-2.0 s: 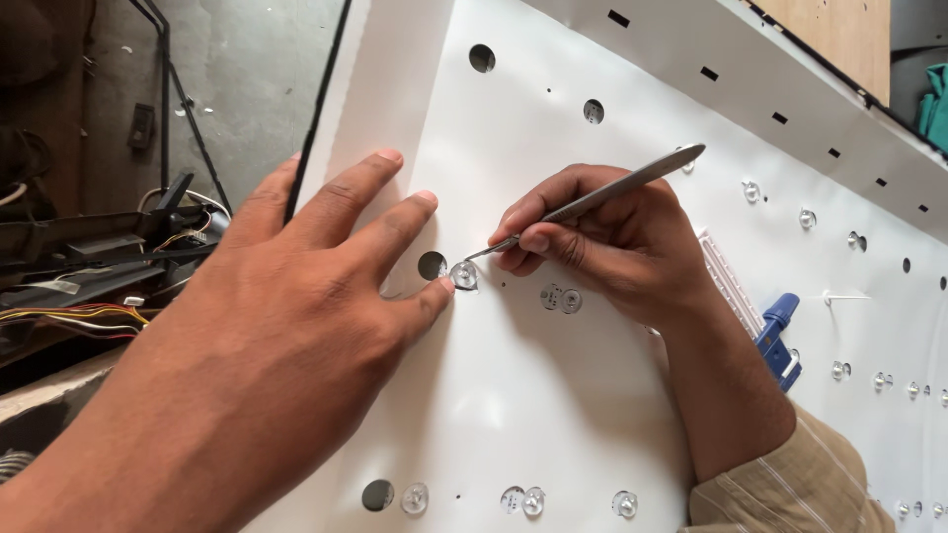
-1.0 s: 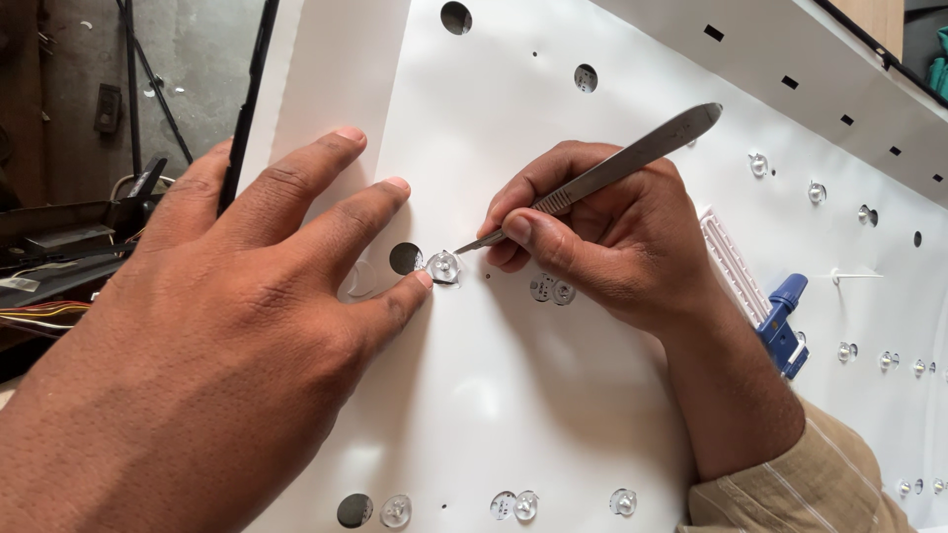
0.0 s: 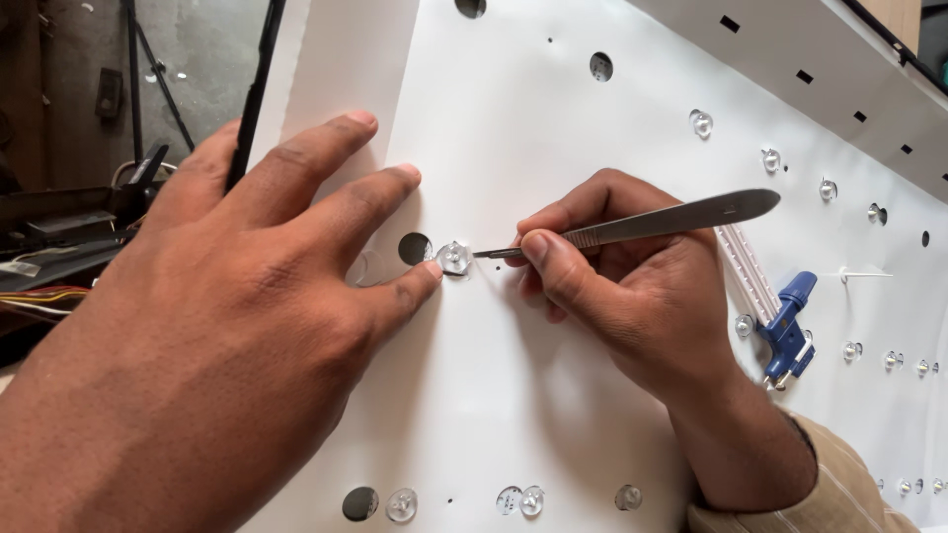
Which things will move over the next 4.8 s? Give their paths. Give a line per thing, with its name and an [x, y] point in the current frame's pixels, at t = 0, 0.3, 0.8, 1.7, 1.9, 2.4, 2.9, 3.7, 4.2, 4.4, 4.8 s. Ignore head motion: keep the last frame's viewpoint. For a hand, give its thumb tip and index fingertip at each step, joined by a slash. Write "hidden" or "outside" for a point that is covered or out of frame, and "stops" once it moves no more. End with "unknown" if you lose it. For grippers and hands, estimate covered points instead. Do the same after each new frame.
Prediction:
metal scalpel: [628, 228] [626, 271] [615, 316] [642, 305] [639, 276] [593, 161] [578, 147] [620, 185] [601, 315] [570, 348] [499, 319]
left hand: [360, 317]/[409, 280] [351, 313]/[409, 281] [353, 317]/[411, 285] [355, 313]/[405, 284] [354, 319]/[404, 283] [344, 328]/[408, 286] [361, 332]/[409, 282] [355, 323]/[415, 280] [334, 306]/[379, 308] [307, 291]/[360, 288] [285, 279]/[360, 259]
right hand: [538, 244]/[534, 237] [541, 262]/[537, 257] [553, 287]/[533, 278] [586, 273]/[561, 267] [601, 261]/[586, 221] [533, 206]/[515, 196] [520, 201]/[513, 193] [546, 215]/[549, 221] [532, 315]/[538, 286] [454, 357]/[522, 346] [426, 306]/[471, 341]

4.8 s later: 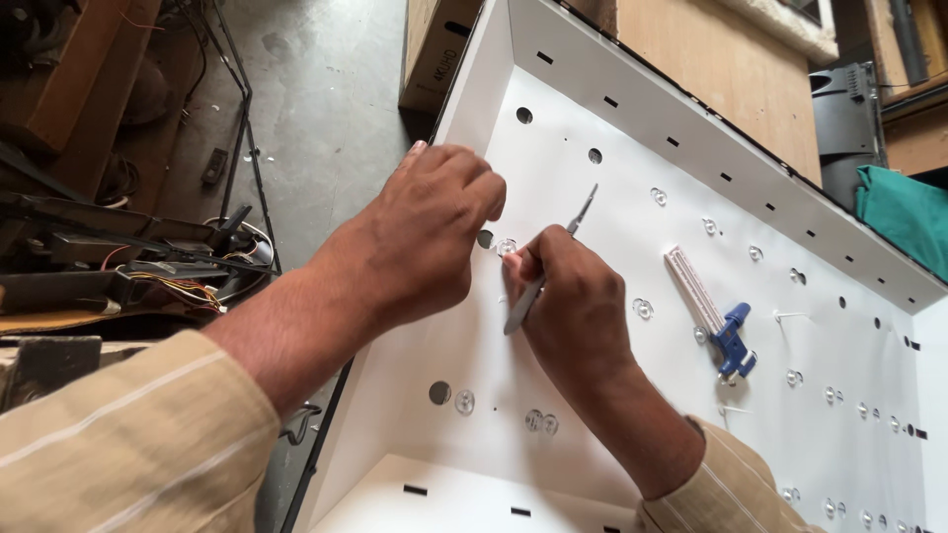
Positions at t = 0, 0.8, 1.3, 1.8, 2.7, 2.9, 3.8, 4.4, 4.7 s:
metal scalpel: [551, 261] [554, 408] outside outside outside outside outside outside outside
left hand: [443, 222]/[480, 216] [467, 249]/[446, 70] [445, 161]/[439, 133] [302, 107]/outside [588, 366]/[581, 288] [603, 390]/[585, 314] [523, 322]/[552, 284] outside/[575, 494] outside
right hand: [507, 257]/[536, 271] [486, 426]/[536, 394] outside outside outside outside outside outside outside

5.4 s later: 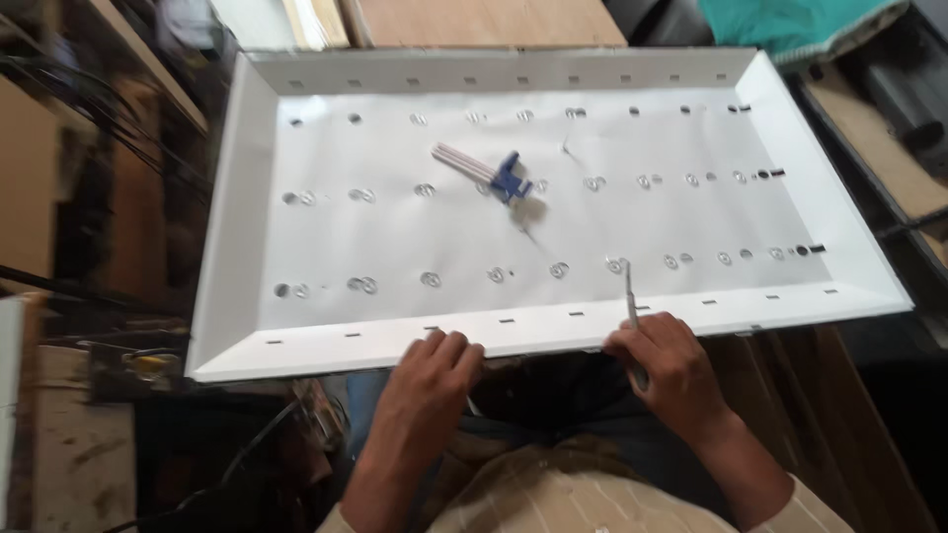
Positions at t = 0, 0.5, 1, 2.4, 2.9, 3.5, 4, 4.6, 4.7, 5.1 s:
metal scalpel: [634, 326] [643, 326] [645, 325] [639, 253] [639, 250] [639, 250] [639, 250] hidden hidden hidden
blue and white compass circle cutter: [486, 173] [486, 173] [486, 173] [486, 173] [501, 187] [559, 184] [516, 157] [286, 126] [285, 133] [304, 95]
left hand: [466, 390]/[477, 372] [462, 352]/[464, 351] [435, 300]/[438, 297] [485, 224]/[485, 220] [499, 198]/[510, 180] [458, 285]/[458, 259] [321, 221]/[308, 183] [264, 175]/[265, 145] [265, 175]/[272, 149] [272, 176]/[298, 157]
right hand: [627, 362]/[625, 355] [625, 352]/[623, 345] [617, 351]/[620, 339] [622, 278]/[637, 256] [624, 244]/[621, 220] [599, 168]/[597, 151] [549, 144]/[529, 131] [309, 111]/[295, 80] [310, 117]/[301, 90] [317, 80]/[326, 48]

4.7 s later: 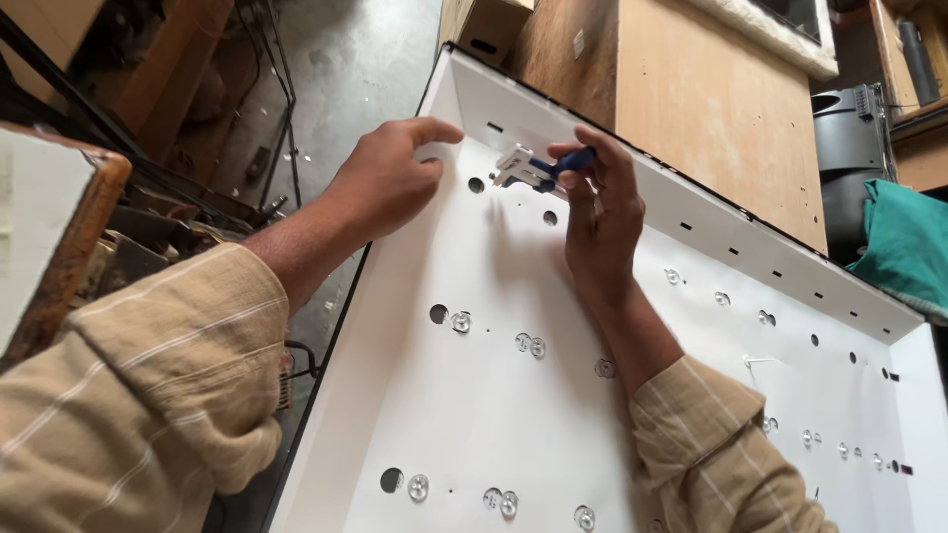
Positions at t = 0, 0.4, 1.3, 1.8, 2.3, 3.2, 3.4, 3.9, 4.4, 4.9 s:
blue and white compass circle cutter: [542, 173] [616, 158] [642, 172] [595, 163] [594, 161] [587, 152] [588, 162] [586, 187] [570, 203] [550, 186]
left hand: [432, 166]/[457, 138] [434, 167]/[472, 163] [514, 253]/[529, 195] [532, 246]/[536, 183] [526, 242]/[535, 183] [529, 241]/[539, 176] [521, 257]/[533, 192] [518, 265]/[532, 200] [521, 263]/[534, 202] [502, 237]/[525, 182]
right hand: [570, 165]/[585, 127] [648, 156]/[684, 126] [672, 170]/[693, 132] [620, 161]/[639, 124] [618, 155]/[633, 123] [617, 139]/[609, 107] [606, 144]/[597, 114] [591, 156]/[582, 131] [598, 167]/[602, 150] [587, 153]/[599, 147]

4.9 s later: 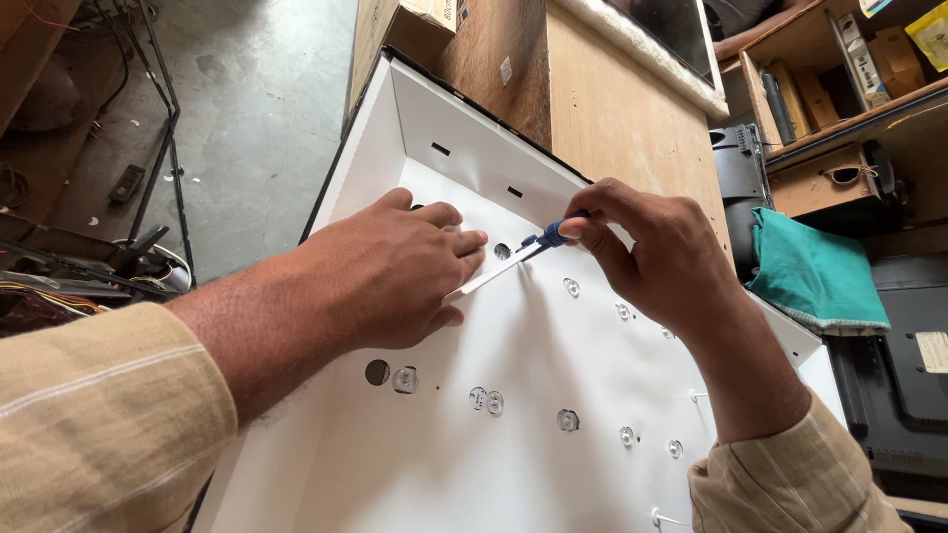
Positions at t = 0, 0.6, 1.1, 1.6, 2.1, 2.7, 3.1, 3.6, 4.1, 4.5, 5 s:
blue and white compass circle cutter: [511, 262] [495, 228] [508, 241] [513, 242] [530, 202] [530, 206] [532, 207] [552, 224] [538, 239] [614, 255] [690, 319]
left hand: [453, 325]/[475, 252] [444, 118]/[441, 160] [451, 98]/[447, 168] [437, 69]/[443, 114] [443, 72]/[447, 119] [509, 404]/[505, 321] [503, 408]/[500, 318] [505, 406]/[498, 316] [511, 401]/[501, 316] [496, 307]/[476, 303] [457, 269]/[480, 241]
right hand: [559, 227]/[570, 219] [548, 222]/[560, 213] [551, 225]/[560, 212] [563, 228]/[569, 214] [570, 210]/[572, 212] [582, 233]/[571, 211] [564, 239]/[568, 215] [546, 242]/[564, 222] [525, 227]/[569, 220] [668, 235]/[669, 238] [746, 302]/[745, 305]

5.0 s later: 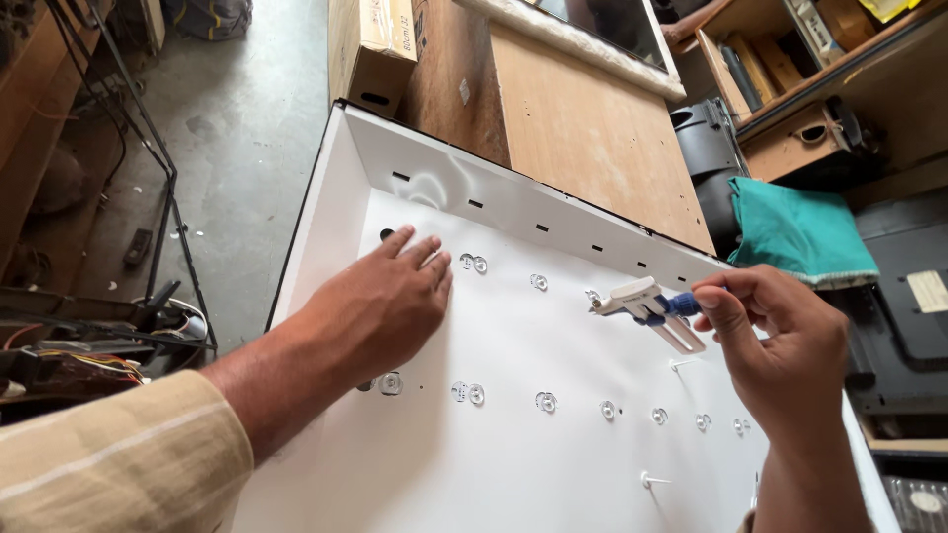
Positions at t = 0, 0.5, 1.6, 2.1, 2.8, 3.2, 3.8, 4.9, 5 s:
blue and white compass circle cutter: [652, 311] [673, 324] [486, 211] [462, 192] [442, 219] [440, 222] [438, 223] [463, 194] [462, 194]
left hand: [424, 295]/[443, 263] [413, 311]/[406, 320] [364, 275]/[398, 265] [364, 264]/[398, 259] [366, 258]/[380, 258] [355, 253]/[383, 258] [351, 251]/[384, 249] [349, 270]/[366, 269] [350, 267]/[367, 270]
right hand: [700, 288]/[703, 290] [716, 295]/[719, 297] [508, 207]/[491, 166] [484, 186]/[459, 165] [459, 213]/[449, 199] [456, 215]/[445, 202] [460, 214]/[450, 202] [483, 191]/[478, 180] [483, 191]/[478, 181]

